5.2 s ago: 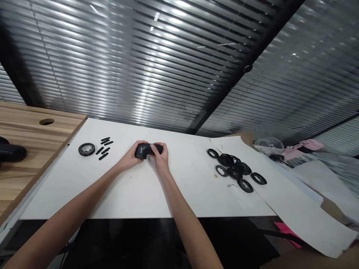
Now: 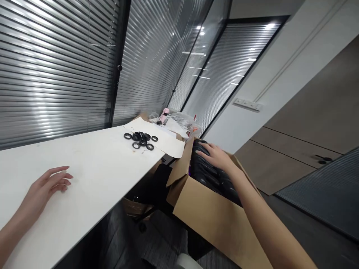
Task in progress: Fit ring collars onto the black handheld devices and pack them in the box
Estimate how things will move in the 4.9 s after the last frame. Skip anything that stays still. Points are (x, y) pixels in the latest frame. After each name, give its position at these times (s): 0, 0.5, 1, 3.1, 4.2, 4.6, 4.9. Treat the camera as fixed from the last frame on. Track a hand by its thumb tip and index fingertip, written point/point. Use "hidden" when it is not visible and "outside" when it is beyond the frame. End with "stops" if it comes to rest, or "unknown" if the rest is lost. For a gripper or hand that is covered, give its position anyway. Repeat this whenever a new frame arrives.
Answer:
black ring collar: (150, 147) (149, 145) (143, 143) (43, 164) (18, 180) (26, 181) (26, 183)
left hand: (69, 169)/(68, 168) (66, 167)/(69, 166) (66, 165)/(68, 164) (58, 169)/(48, 153) unknown
right hand: (196, 152)/(196, 146) (147, 150)/(147, 147) (135, 146)/(144, 145) unknown

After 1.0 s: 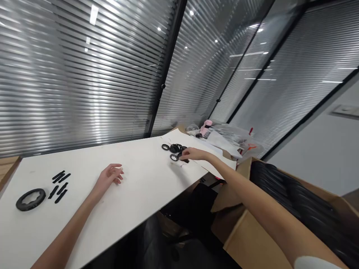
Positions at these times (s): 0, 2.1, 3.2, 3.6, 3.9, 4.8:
black ring collar: (185, 158) (106, 164) (97, 172) (101, 175) (100, 176) (94, 183)
black handheld device: hidden hidden hidden hidden outside (76, 204)
left hand: (123, 167)/(121, 167) (114, 170)/(109, 155) outside unknown

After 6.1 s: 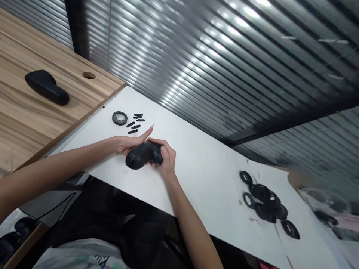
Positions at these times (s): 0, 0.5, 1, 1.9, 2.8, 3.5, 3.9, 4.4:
black ring collar: (158, 155) (155, 135) (154, 137) (160, 143) stops
black handheld device: (141, 155) (136, 137) (139, 141) (142, 145) (144, 148) stops
left hand: (158, 128)/(152, 159) (144, 118)/(151, 136) (150, 126)/(153, 137) (153, 128)/(159, 138) (154, 127)/(157, 141) (150, 127)/(152, 142) (153, 126)/(153, 141) (153, 125)/(152, 136)
right hand: (160, 145)/(149, 141) (158, 121)/(146, 127) (156, 129)/(151, 126) (157, 133)/(146, 125) (155, 120)/(143, 125) (157, 133)/(145, 127) (161, 134)/(151, 130) (164, 125)/(155, 127)

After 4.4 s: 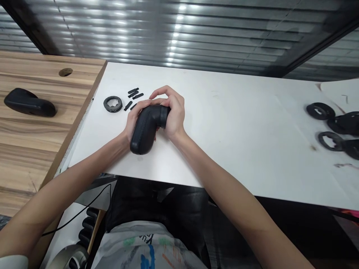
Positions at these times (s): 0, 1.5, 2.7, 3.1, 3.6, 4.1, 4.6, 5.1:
right hand: (161, 90)/(152, 99) (161, 88)/(149, 93) (156, 104)/(142, 85) (158, 101)/(142, 95) (159, 100)/(142, 93) (153, 90)/(141, 94) (155, 93)/(143, 90) (154, 92)/(142, 93)

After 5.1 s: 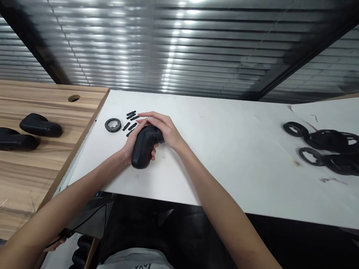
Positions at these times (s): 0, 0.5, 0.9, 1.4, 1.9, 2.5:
left hand: (145, 118)/(156, 138) (144, 122)/(156, 139) (148, 122)/(154, 140) (149, 122)/(154, 143) (148, 124)/(158, 143) (147, 123)/(154, 145)
right hand: (147, 117)/(138, 117) (145, 118)/(135, 126) (150, 123)/(138, 128) (152, 125)/(141, 129) (151, 124)/(146, 121) (150, 119)/(143, 130)

